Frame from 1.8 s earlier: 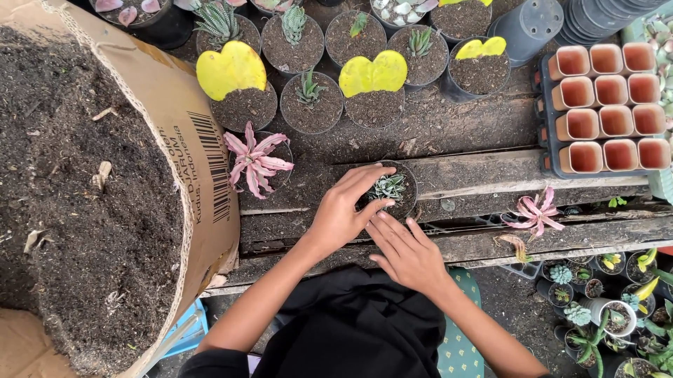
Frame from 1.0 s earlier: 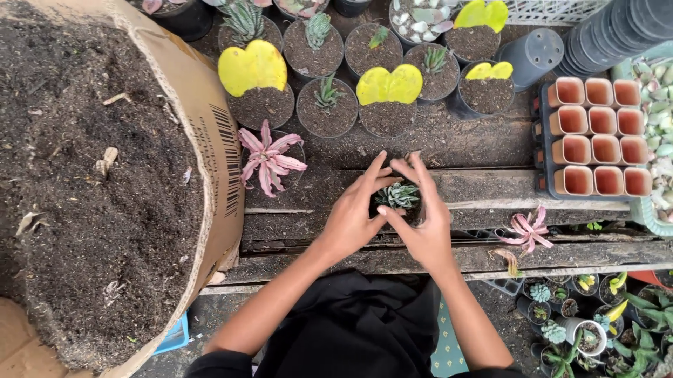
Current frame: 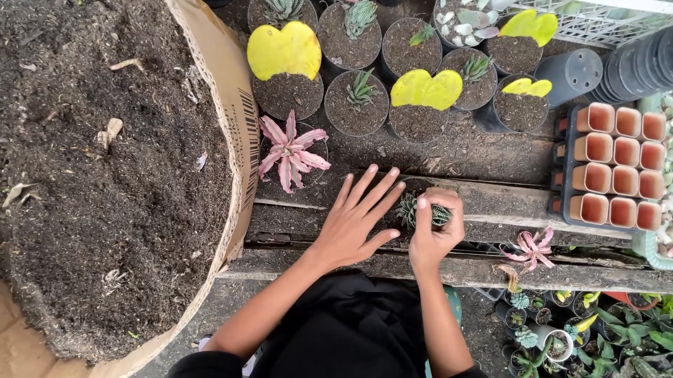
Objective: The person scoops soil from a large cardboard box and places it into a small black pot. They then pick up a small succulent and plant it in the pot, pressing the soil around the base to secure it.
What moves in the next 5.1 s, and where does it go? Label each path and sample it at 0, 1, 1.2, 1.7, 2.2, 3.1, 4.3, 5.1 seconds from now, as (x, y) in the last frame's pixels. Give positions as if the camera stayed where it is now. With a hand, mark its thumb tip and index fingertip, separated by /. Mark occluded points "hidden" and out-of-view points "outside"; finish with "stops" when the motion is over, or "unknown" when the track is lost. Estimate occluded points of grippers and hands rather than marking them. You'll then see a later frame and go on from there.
left hand: (401, 233)/(405, 185) (414, 189)/(440, 190) (413, 183)/(436, 191) (407, 264)/(390, 211) (421, 262)/(392, 203) (414, 285)/(401, 233) (409, 273)/(411, 236) (408, 274)/(409, 236)
right hand: (424, 195)/(423, 202) (425, 200)/(425, 203) (423, 200)/(424, 203) (425, 198)/(423, 204) (429, 197)/(427, 203) (448, 208)/(426, 205) (452, 213)/(426, 204) (452, 213)/(426, 204)

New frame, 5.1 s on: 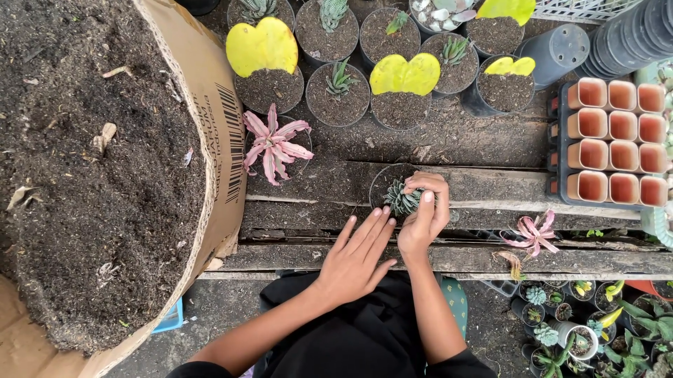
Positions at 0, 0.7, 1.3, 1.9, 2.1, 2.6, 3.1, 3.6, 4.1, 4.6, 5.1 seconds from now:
left hand: (397, 259)/(394, 220) (387, 248)/(390, 218) (434, 202)/(451, 186) (433, 207)/(449, 195) (429, 206)/(446, 193) (430, 206)/(449, 193) (430, 205)/(448, 194) (431, 207)/(449, 196) (431, 210)/(448, 192) (402, 213)/(438, 176) (78, 194)/(87, 142)
right hand: (432, 191)/(408, 186) (456, 200)/(411, 182) (472, 236)/(465, 196) (391, 253)/(394, 227) (402, 253)/(400, 227) (397, 249)/(398, 224) (415, 246)/(429, 205) (429, 233)/(445, 194) (442, 230)/(449, 188) (469, 217)/(464, 169) (227, 176)/(185, 130)

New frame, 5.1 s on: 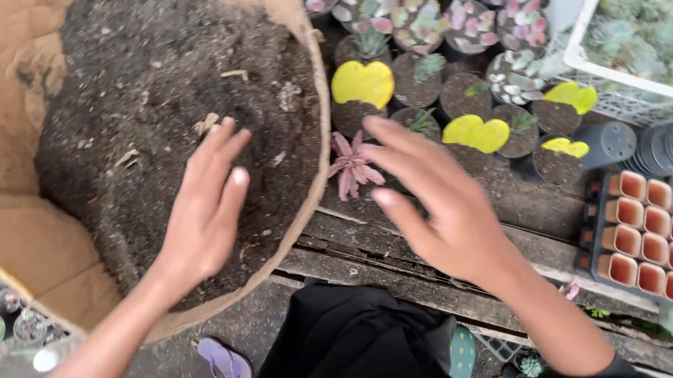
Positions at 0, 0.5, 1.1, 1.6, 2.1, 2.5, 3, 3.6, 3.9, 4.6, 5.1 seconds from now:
handful of dark soil: hidden hidden hidden hidden (238, 174) (438, 162) (482, 204) hidden hidden hidden hidden
left hand: (240, 174)/(246, 133) (203, 176)/(219, 170) (184, 192)/(213, 177) (190, 186)/(215, 170) (165, 164)/(189, 135) (388, 178)/(393, 113) (461, 172)/(478, 166) (459, 210)/(476, 190) (452, 226)/(470, 198) (447, 228)/(469, 210) (451, 230)/(473, 206)
right hand: (378, 189)/(361, 147) (245, 208)/(235, 176) (235, 229)/(227, 203) (246, 225)/(241, 211) (236, 186)/(232, 176) (421, 180)/(407, 158) (472, 211)/(458, 196) (489, 223)/(463, 201) (493, 236)/(464, 211) (482, 241)/(459, 215) (477, 245)/(465, 214)

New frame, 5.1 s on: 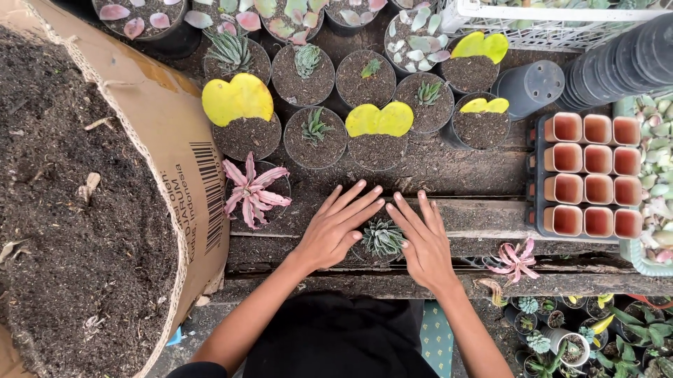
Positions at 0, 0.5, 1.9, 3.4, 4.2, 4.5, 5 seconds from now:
left hand: (362, 236)/(385, 201) (351, 236)/(379, 205) (357, 236)/(384, 207) (359, 233)/(386, 209) (353, 237)/(383, 215) (356, 231)/(384, 212) (287, 254)/(332, 225)
right hand: (402, 239)/(387, 206) (410, 237)/(386, 208) (409, 238)/(388, 206) (404, 236)/(384, 207) (408, 243)/(386, 214) (403, 240)/(385, 212) (449, 227)/(452, 234)

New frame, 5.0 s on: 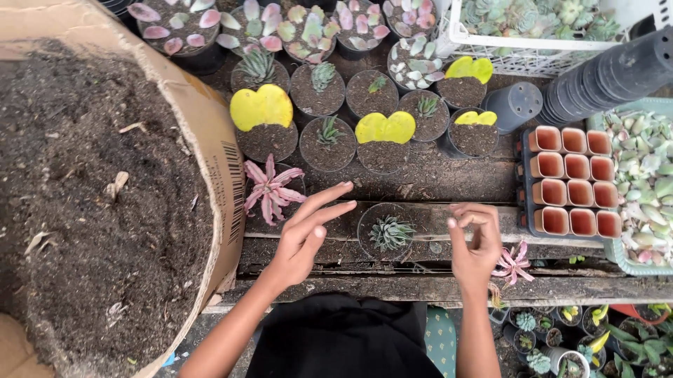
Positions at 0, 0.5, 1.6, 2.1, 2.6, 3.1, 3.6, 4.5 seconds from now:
handful of dark soil: hidden hidden hidden (152, 249) (144, 214) (388, 187) (420, 208) (411, 203)
left hand: (319, 225)/(357, 203) (128, 284)/(150, 231) (64, 272)/(126, 236) (46, 271)/(104, 228) (23, 260)/(109, 196) (312, 212)/(334, 173) (367, 246)/(372, 197) (367, 244)/(375, 196)
right hand: (453, 219)/(456, 224) (241, 271)/(217, 242) (173, 275)/(172, 261) (153, 258)/(145, 246) (128, 233)/(108, 227) (369, 196)/(361, 186) (410, 211)/(401, 203) (399, 210)/(389, 200)

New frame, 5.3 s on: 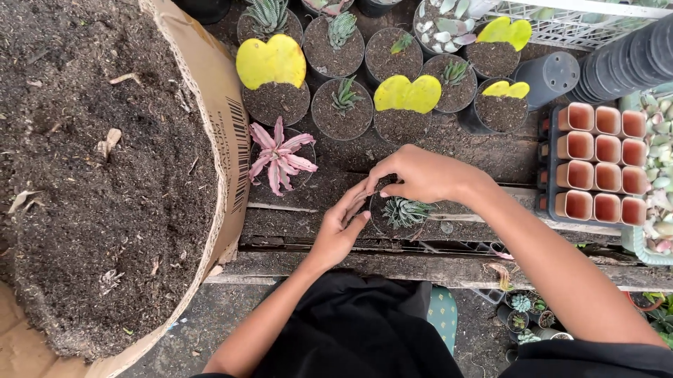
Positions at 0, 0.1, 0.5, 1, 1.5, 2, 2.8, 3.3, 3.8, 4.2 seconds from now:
handful of dark soil: (388, 183) (388, 184) (388, 191) (390, 166) (124, 215) hidden hidden hidden hidden hidden
left hand: (366, 213)/(372, 176) (367, 214)/(373, 179) (364, 211)/(369, 178) (379, 237)/(376, 199) (370, 226)/(375, 229) (381, 216)/(400, 176) (389, 203)/(411, 168) (386, 205)/(407, 168) (382, 217)/(396, 176) (383, 233)/(386, 186)
right hand: (378, 193)/(364, 191) (378, 193)/(364, 192) (380, 203)/(367, 206) (378, 179)/(360, 179) (101, 238)/(70, 237) (462, 167)/(440, 143) (440, 210)/(404, 180) (447, 210)/(416, 176) (434, 226)/(419, 184) (420, 233)/(420, 193)

